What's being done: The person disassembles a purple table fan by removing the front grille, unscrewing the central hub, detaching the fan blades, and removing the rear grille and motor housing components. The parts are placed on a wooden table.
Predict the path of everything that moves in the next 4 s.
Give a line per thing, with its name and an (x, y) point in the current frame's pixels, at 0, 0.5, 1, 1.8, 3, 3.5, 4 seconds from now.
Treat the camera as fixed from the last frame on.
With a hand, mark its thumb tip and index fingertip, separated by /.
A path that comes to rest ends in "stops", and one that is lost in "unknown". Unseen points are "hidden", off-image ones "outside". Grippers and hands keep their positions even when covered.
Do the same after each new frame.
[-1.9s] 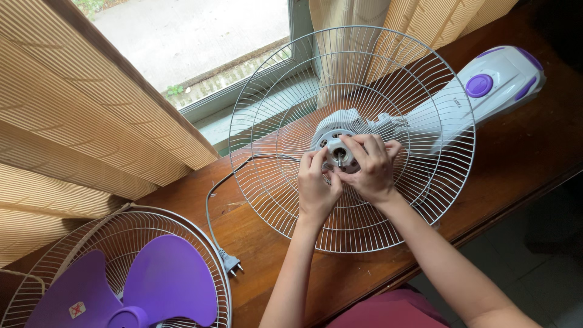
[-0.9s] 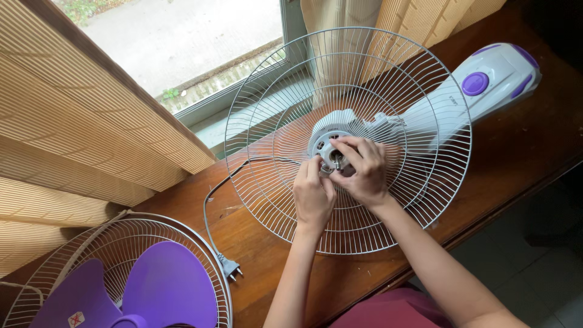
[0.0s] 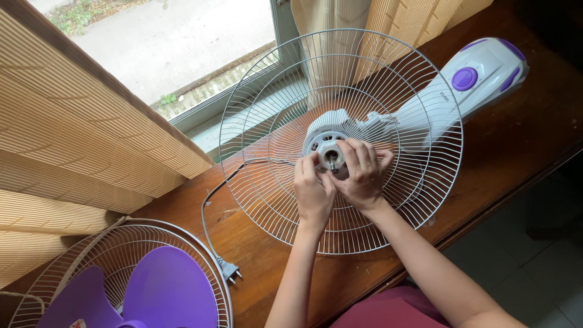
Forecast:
left hand: (321, 172)/(317, 153) (318, 173)/(311, 159) (321, 174)/(319, 166) (320, 163)/(315, 163) (323, 163)/(318, 163) (323, 166)/(316, 153) (327, 168)/(316, 158)

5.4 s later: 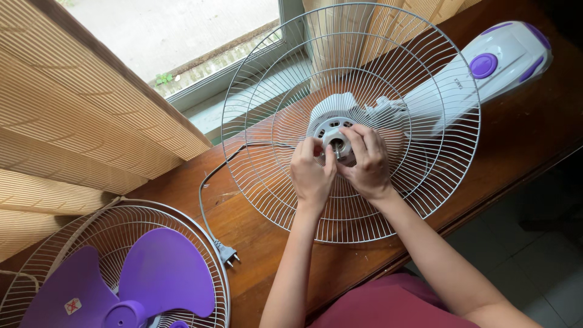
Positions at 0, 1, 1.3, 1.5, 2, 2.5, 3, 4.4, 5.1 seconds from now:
white plastic lock nut: (337, 146) (337, 149) (338, 157) (339, 163) (339, 170) (343, 176) (343, 178) (258, 233) outside
left hand: (329, 146)/(321, 146) (328, 150)/(320, 146) (331, 156)/(322, 154) (332, 164)/(324, 158) (332, 172)/(323, 167) (336, 178)/(324, 172) (336, 179)/(325, 173) (246, 244)/(239, 231) outside
right hand: (327, 157)/(344, 129) (327, 157)/(335, 132) (330, 163)/(337, 139) (332, 174)/(339, 145) (335, 187)/(342, 158) (336, 191)/(346, 164) (335, 193)/(345, 166) (260, 259)/(245, 226) outside

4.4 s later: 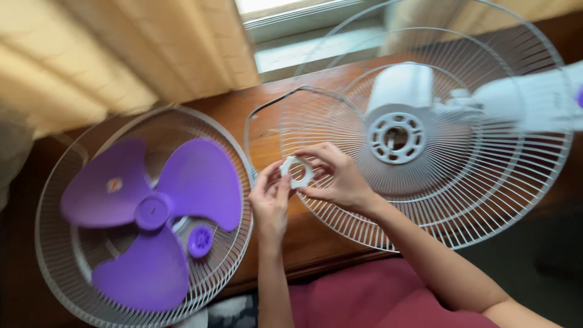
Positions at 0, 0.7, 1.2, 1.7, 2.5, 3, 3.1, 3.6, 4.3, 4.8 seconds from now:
white plastic lock nut: (297, 171) (215, 252) (218, 253) (213, 261) stops
rear wire fan grille: (396, 138) (396, 138) (396, 138) (396, 138) (395, 143) (394, 147) (396, 149) (388, 155) (385, 160) (357, 137)
left hand: (287, 175)/(282, 162) (201, 269)/(191, 268) (208, 272)/(197, 268) (295, 190)/(280, 175) (299, 160)/(299, 151) (299, 167)/(299, 159) (298, 168)/(298, 160) (298, 173)/(297, 165) (293, 181)/(292, 174) (260, 193)/(258, 184)
right hand: (301, 189)/(297, 154) (209, 277)/(198, 252) (220, 263)/(206, 248) (345, 193)/(347, 173) (521, 170)/(536, 154) (520, 169)/(533, 153) (521, 170)/(534, 154) (546, 160)/(496, 153) (475, 149)/(441, 148) (577, 180)/(493, 145)

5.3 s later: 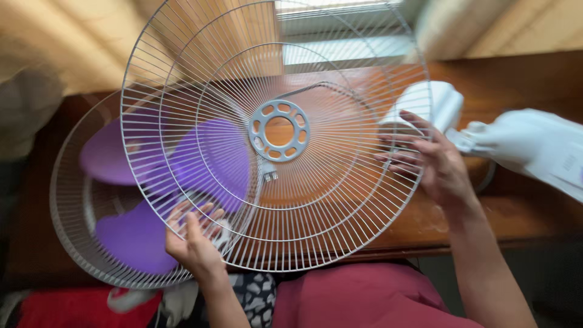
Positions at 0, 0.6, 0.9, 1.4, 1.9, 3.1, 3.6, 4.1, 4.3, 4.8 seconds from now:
rear wire fan grille: (279, 131) (156, 167) (159, 174) (166, 174) stops
white and purple fan body with motor: (515, 138) (515, 138) (515, 138) (515, 138) (515, 138) (567, 138) (566, 138) (560, 140) stops
left hand: (189, 214)/(187, 202) (84, 258)/(89, 251) (96, 255)/(96, 256) (105, 266)/(78, 284) (374, 183)/(362, 165) (413, 155)/(405, 164) (413, 155)/(404, 163) (406, 155)/(403, 165) (405, 155)/(401, 164) (391, 167)/(386, 170)
right hand: (419, 139)/(403, 115) (256, 127)/(247, 116) (248, 133)/(242, 119) (280, 154)/(275, 123) (455, 172)/(480, 121) (467, 148)/(492, 101) (483, 118)/(496, 96) (489, 122)/(496, 107) (477, 157)/(494, 125) (471, 156)/(487, 125)

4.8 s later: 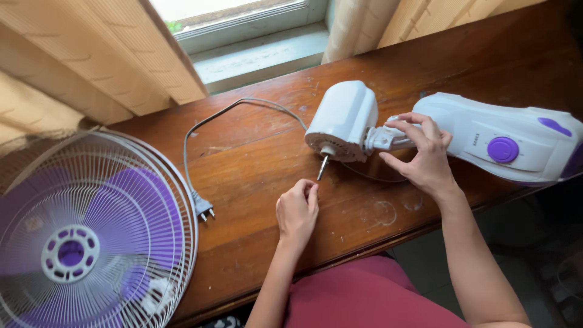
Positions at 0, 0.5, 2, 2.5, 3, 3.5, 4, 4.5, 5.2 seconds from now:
rear wire fan grille: (70, 253) (70, 253) (118, 215) (287, 159) (337, 175) (333, 178) (335, 172) (346, 138) (368, 96)
white and purple fan body with motor: (446, 128) (466, 143) (466, 143) (466, 143) (466, 143) (466, 143) (466, 143) (473, 107) (477, 74)
left hand: (316, 184)/(313, 187) (151, 321)/(140, 315) outside (170, 235)/(156, 215) (234, 202)/(216, 193) (332, 187)/(325, 180) (331, 182)/(330, 184) (335, 152)/(334, 154) (375, 102)/(372, 101)
right hand: (383, 158)/(388, 127) (212, 222)/(206, 198) (244, 157)/(253, 146) (419, 163)/(399, 161) (454, 203)/(435, 195) (445, 215)/(427, 206) (446, 210)/(427, 201) (458, 174)/(440, 167) (496, 102)/(471, 103)

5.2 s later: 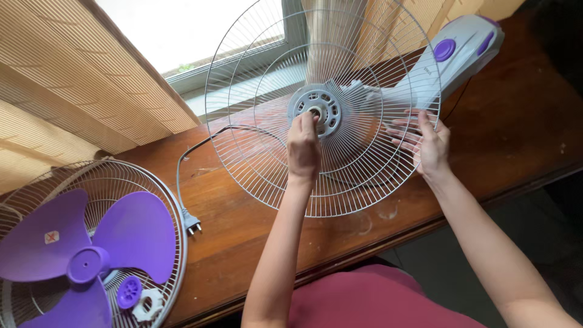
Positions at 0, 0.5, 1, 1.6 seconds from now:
rear wire fan grille: (316, 113) (317, 108) (316, 93) (315, 101)
white and purple fan body with motor: (410, 87) (413, 77) (413, 77) (394, 75)
left hand: (315, 118)/(313, 118) (314, 125)/(294, 121) (318, 102)/(307, 90) (312, 100)/(310, 95)
right hand: (425, 110)/(408, 112) (427, 99)/(410, 101) (420, 87)/(406, 90) (417, 81)/(403, 87)

